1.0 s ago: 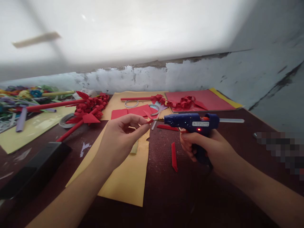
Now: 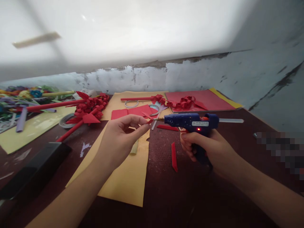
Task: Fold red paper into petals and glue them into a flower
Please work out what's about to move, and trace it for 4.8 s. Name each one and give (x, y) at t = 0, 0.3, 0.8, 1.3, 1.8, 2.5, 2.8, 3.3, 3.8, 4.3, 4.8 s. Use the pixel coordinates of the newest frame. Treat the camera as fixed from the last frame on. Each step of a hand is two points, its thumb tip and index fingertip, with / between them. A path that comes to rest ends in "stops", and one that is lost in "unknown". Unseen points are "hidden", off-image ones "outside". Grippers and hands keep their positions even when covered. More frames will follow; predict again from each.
blue hot glue gun: (194, 124) (191, 122) (161, 131) (147, 135) (136, 134) stops
folded red paper petal piece: (148, 118) (146, 118) (122, 101) (128, 107) (163, 124) (194, 141) (199, 148) (204, 155) (203, 155) (208, 162) (208, 162)
folded red paper petal strip: (174, 156) (174, 156) (174, 156) (174, 156) (174, 156) (174, 156) (174, 156) (174, 156) (175, 153) (177, 154) (180, 152)
left hand: (154, 124)/(149, 127) (149, 121)/(145, 123) (125, 108)/(123, 105) (124, 117)/(128, 112) (154, 138)/(165, 141) (199, 158)/(200, 155) (212, 179)/(210, 173) (206, 190)/(204, 185) (187, 160)/(182, 165) (182, 162)/(180, 166) (185, 160)/(184, 166)
right hand: (178, 134)/(188, 145) (174, 133)/(182, 138) (150, 129)/(156, 147) (133, 135)/(138, 134) (167, 121)/(171, 124) (199, 140)/(201, 147) (202, 144)/(198, 148) (213, 151)/(207, 155) (213, 149)/(205, 152) (214, 155)/(208, 157) (216, 157)/(210, 158)

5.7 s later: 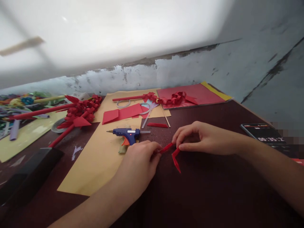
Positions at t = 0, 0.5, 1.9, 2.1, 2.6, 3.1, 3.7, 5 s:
folded red paper petal piece: (175, 156) hidden (166, 137) (165, 136) (163, 136) (163, 137) (162, 137) (162, 145)
folded red paper petal strip: (165, 149) (165, 143) (163, 141) (163, 141) (163, 142) (162, 142) (162, 141) (162, 148)
left hand: (157, 153)/(164, 152) (155, 149)/(161, 151) (157, 147)/(158, 144) (156, 147)/(158, 143) (154, 148)/(157, 143) (154, 148)/(157, 143) (154, 148)/(156, 144) (153, 149)/(156, 148)

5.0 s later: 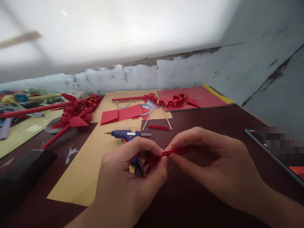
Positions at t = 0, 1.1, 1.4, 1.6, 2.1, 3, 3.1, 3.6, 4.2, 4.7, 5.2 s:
left hand: (157, 156)/(161, 156) (155, 158)/(163, 148) (156, 156)/(165, 155) (155, 156)/(165, 156) (157, 153)/(166, 154) (161, 154)/(168, 150) (162, 155)/(169, 153) (162, 158)/(170, 158) (167, 157)/(168, 155) (167, 155)/(170, 152) (164, 153)/(164, 147)
right hand: (169, 155)/(171, 148) (171, 156)/(165, 154) (170, 156)/(163, 151) (168, 157)/(162, 152) (165, 160)/(162, 150) (167, 156)/(164, 148) (166, 159)/(164, 148) (169, 154)/(165, 154) (174, 159)/(169, 157) (171, 159)/(171, 151) (172, 151)/(173, 150)

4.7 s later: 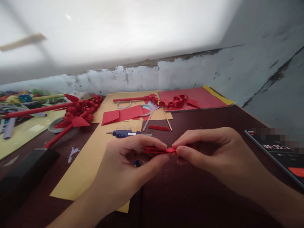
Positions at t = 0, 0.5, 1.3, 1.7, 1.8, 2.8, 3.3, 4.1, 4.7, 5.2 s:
folded red paper petal piece: (170, 150) (170, 148) (171, 151) (170, 152) (171, 153) (175, 152) (179, 154) (179, 154) (174, 155) (175, 155)
folded red paper petal strip: (165, 151) (166, 148) (166, 152) (165, 154) (166, 155) (170, 156) stops
left hand: (167, 154)/(170, 151) (164, 152)/(164, 146) (167, 155)/(163, 152) (168, 158)/(163, 157) (168, 160)/(163, 158) (169, 159)/(167, 160) (168, 158)/(168, 160) (169, 157)/(169, 159) (165, 159)/(170, 161) (166, 159)/(173, 159)
right hand: (171, 157)/(170, 150) (172, 151)/(173, 149) (172, 151)/(173, 149) (171, 150)/(171, 140) (171, 149)/(171, 140) (170, 162)/(169, 148) (173, 162)/(175, 153) (174, 168)/(177, 156) (171, 154)/(173, 156) (170, 157)/(174, 156)

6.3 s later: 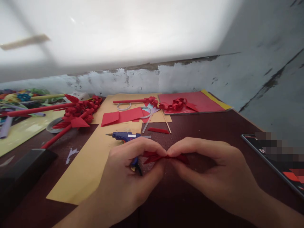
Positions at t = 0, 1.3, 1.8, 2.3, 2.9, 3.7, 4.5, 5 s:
folded red paper petal piece: (168, 156) (170, 157) (168, 158) (169, 159) (167, 159) (168, 159) (173, 151) (172, 150)
folded red paper petal strip: (164, 157) (165, 158) (164, 159) (164, 159) (163, 159) (163, 160) (173, 155) (169, 154)
left hand: (158, 161)/(167, 157) (159, 161)/(165, 155) (160, 157)/(165, 157) (158, 158)/(164, 157) (155, 159)/(161, 158) (160, 160)/(165, 157) (172, 172)/(172, 140) (161, 156)/(167, 148)
right hand: (172, 159)/(167, 157) (169, 160)/(165, 154) (169, 161)/(166, 158) (175, 162)/(167, 160) (172, 166)/(167, 162) (166, 169)/(166, 160) (170, 158)/(174, 149) (169, 158)/(174, 149)

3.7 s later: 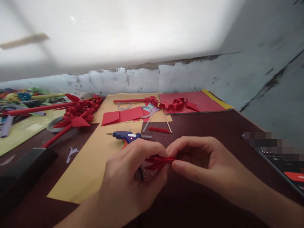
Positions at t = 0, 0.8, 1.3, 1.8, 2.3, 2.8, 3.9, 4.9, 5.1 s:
folded red paper petal piece: (169, 160) (174, 151) (173, 150) (174, 153) (170, 156) (170, 158) (172, 157) (171, 155) (172, 152)
folded red paper petal strip: (164, 160) (175, 155) (170, 154) (171, 157) (170, 158) (169, 160) (169, 162) (168, 161) (169, 157)
left hand: (161, 161)/(166, 157) (173, 173)/(174, 140) (163, 156)/(168, 149) (163, 155)/(166, 155) (164, 159)/(169, 161) (165, 160)/(168, 164) (165, 161)/(173, 162) (169, 163)/(164, 150) (171, 166)/(165, 144)
right hand: (168, 170)/(167, 161) (171, 159)/(176, 149) (170, 158)/(175, 149) (169, 156)/(175, 152) (169, 167)/(174, 162) (169, 171)/(176, 168) (171, 167)/(174, 158) (168, 167)/(175, 160) (169, 161)/(174, 154)

